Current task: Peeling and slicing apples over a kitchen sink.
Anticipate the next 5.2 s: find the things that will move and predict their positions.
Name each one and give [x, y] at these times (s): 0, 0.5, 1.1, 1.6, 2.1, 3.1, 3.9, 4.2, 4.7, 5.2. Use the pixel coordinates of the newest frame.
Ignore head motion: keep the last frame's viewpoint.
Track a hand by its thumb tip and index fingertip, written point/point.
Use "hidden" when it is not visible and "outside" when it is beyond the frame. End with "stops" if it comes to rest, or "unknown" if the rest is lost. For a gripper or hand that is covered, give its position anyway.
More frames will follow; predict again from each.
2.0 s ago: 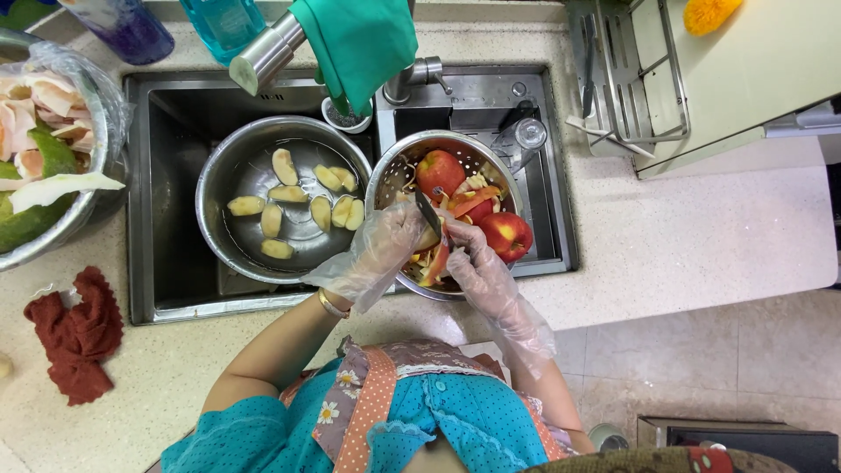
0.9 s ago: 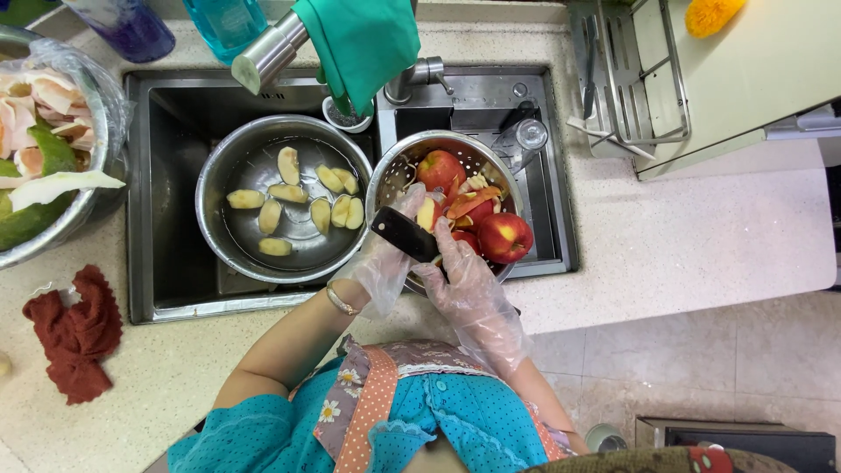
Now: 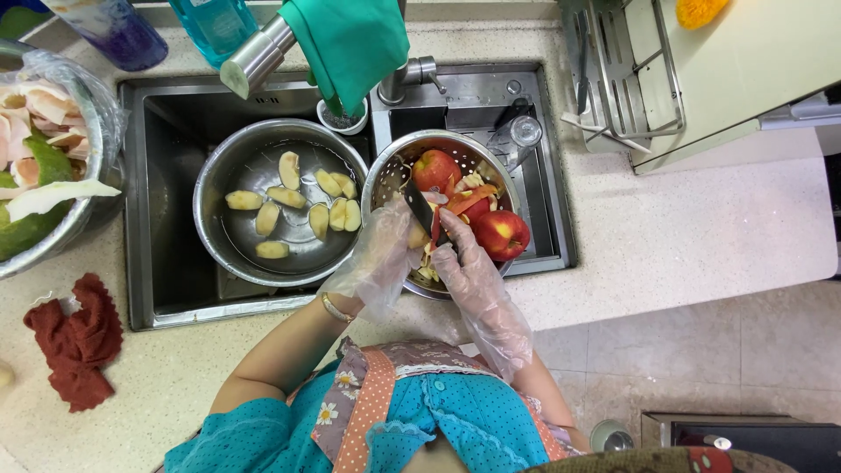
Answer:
long dark knife: [422, 213] [453, 238] [477, 239] [431, 235] [439, 227] [468, 234] [444, 224] [432, 224] [427, 223] [434, 219]
apple wedge: [419, 231] [305, 191] [281, 234] stops
apple wedge: hidden [408, 222] [420, 207] [436, 209] [437, 209] [425, 198] [430, 225] [436, 211] [436, 218] [428, 239]
left hand: [414, 201]/[433, 198] [341, 188]/[336, 177] [423, 237]/[408, 222] [441, 195]/[449, 202] [427, 189]/[445, 195] [433, 208]/[429, 186] [434, 205]/[444, 220] [418, 186]/[442, 200] [419, 188]/[427, 194] [435, 196]/[438, 204]
right hand: [436, 251]/[444, 214] [462, 232]/[452, 214] [488, 239]/[468, 251] [446, 273]/[450, 225] [447, 258]/[448, 215] [485, 224]/[460, 228] [458, 261]/[451, 229] [440, 261]/[457, 225] [438, 263]/[448, 220] [450, 260]/[440, 222]

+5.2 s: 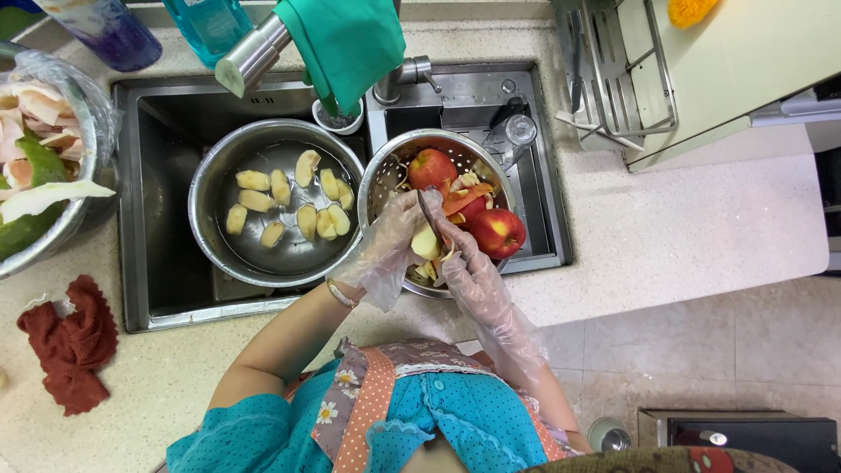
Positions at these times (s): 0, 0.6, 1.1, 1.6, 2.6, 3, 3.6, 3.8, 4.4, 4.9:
long dark knife: [431, 221] [423, 224] [431, 224] [435, 225] [403, 238] [404, 236] [415, 223] [420, 217] [437, 234] [488, 228]
apple wedge: [426, 240] [433, 217] [435, 211] [422, 233] [411, 209] [415, 213] [426, 215] [421, 233] [332, 214] [288, 245]
left hand: [432, 198]/[435, 205] [413, 201]/[437, 200] [422, 208]/[439, 205] [427, 207]/[435, 212] [402, 179]/[423, 183] [406, 181]/[428, 180] [412, 198]/[434, 200] [424, 219]/[432, 209] [330, 193]/[346, 196] [433, 218]/[434, 220]
right hand: [447, 261]/[438, 223] [434, 262]/[445, 220] [435, 258]/[455, 217] [447, 262]/[451, 232] [411, 273]/[433, 219] [417, 270]/[436, 225] [427, 261]/[444, 218] [431, 255]/[445, 219] [454, 245]/[449, 264] [496, 245]/[490, 220]

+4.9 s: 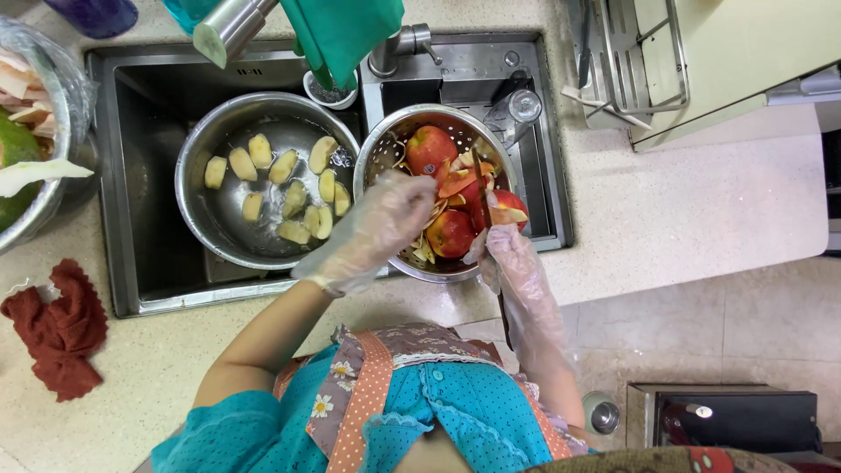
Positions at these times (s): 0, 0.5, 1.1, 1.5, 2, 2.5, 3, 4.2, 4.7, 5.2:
long dark knife: [485, 213] [552, 219] [463, 222] [447, 225] [443, 229] [430, 214] [431, 216] [441, 234] [416, 199] [450, 214]
red apple: [506, 212] [512, 230] [431, 177] [422, 187] [422, 193] [415, 192] [418, 191] [408, 185] [422, 200] [426, 210]
left hand: [428, 202]/[430, 204] [509, 248]/[521, 211] [409, 161]/[439, 152] [423, 199]/[424, 157] [426, 222]/[424, 164] [420, 211]/[411, 165] [425, 211]/[414, 167] [413, 221]/[406, 153] [417, 219]/[425, 176] [416, 193]/[436, 196]
right hand: [493, 231]/[488, 204] [555, 243]/[561, 206] [475, 243]/[453, 263] [462, 246]/[446, 243] [456, 255]/[454, 217] [440, 242]/[436, 224] [437, 231]/[433, 220] [439, 264]/[452, 213] [434, 243]/[459, 192] [451, 230]/[452, 215]

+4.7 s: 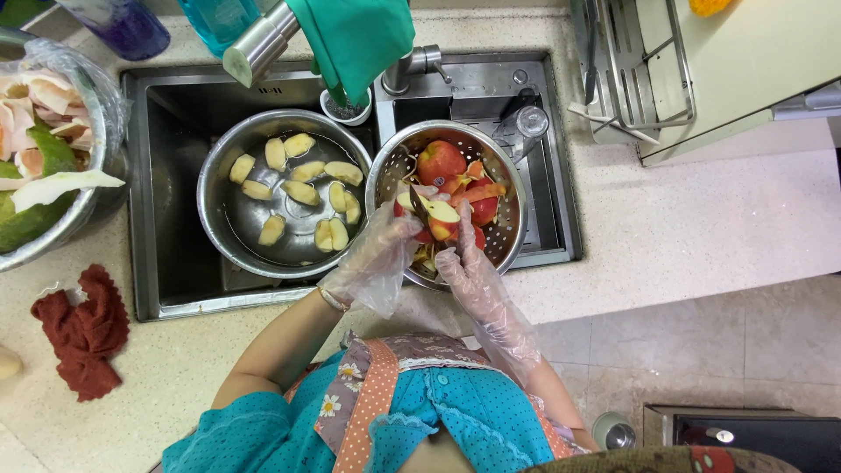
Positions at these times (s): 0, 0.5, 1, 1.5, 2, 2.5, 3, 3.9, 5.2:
long dark knife: [423, 214] [456, 228] [458, 239] [443, 239] [441, 227] [450, 235] [406, 246] [437, 230] [449, 234]
left hand: [424, 232]/[432, 191] [423, 208]/[442, 211] [436, 241]/[423, 180] [439, 248]/[430, 187] [423, 209]/[420, 234] [418, 214]/[429, 202] [396, 186]/[431, 201] [414, 200]/[419, 177] [435, 218]/[425, 205]
right hand: [440, 256]/[465, 207] [457, 244]/[458, 230] [468, 265]/[471, 222] [449, 262]/[461, 216] [450, 244]/[446, 225] [470, 233]/[446, 254] [416, 279]/[433, 226] [443, 261]/[444, 217] [470, 229]/[436, 235]

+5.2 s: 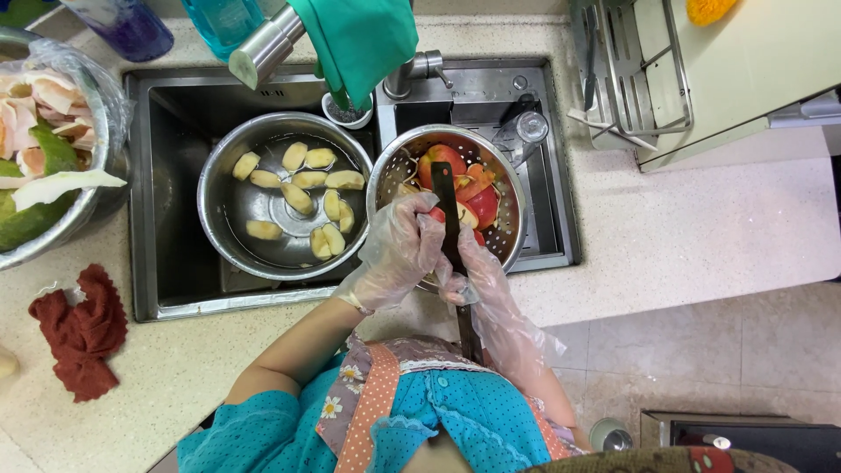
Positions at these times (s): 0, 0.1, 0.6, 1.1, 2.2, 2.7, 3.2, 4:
long dark knife: [451, 234] [456, 237] [423, 237] [438, 235] [446, 222] [410, 235] [420, 224] [430, 216]
left hand: [437, 218]/[427, 205] [433, 220]/[424, 208] [395, 179]/[425, 195] [398, 183]/[430, 201] [426, 209]/[436, 218] [416, 182]/[445, 195] [421, 188]/[443, 199] [420, 210]/[433, 213]
right hand: [471, 229]/[438, 235] [477, 234]/[445, 240] [444, 265]/[440, 225] [455, 245]/[439, 218] [464, 264]/[451, 229] [425, 273]/[441, 222] [436, 263]/[445, 225] [440, 255]/[455, 216]

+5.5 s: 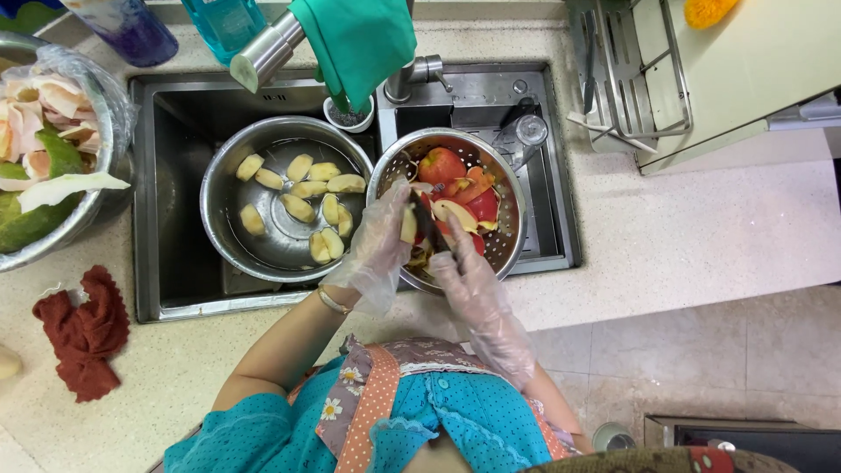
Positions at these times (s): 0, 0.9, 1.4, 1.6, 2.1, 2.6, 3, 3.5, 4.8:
long dark knife: [428, 226] [414, 216] [460, 209] [407, 230] [407, 224] [430, 210] [470, 239] [495, 231] [455, 209]
apple quarter: [413, 221] [423, 214] [419, 216] [420, 208] [423, 211] [424, 229] [354, 204] [328, 231] [328, 231]
apple quarter: hidden hidden hidden hidden hidden hidden [440, 231] [448, 230] [437, 200]
left hand: [401, 185]/[426, 187] [426, 217]/[427, 196] [406, 182]/[434, 191] [402, 175]/[427, 180] [404, 185]/[424, 185] [414, 198]/[431, 197] [357, 175]/[358, 184] [445, 238]/[439, 223] [435, 204]/[424, 165]
right hand: [437, 254]/[454, 218] [428, 253]/[443, 212] [457, 237]/[462, 206] [424, 268]/[445, 216] [421, 265]/[443, 221] [441, 243]/[446, 204] [476, 230]/[469, 227] [507, 229]/[489, 215] [463, 246]/[468, 203]

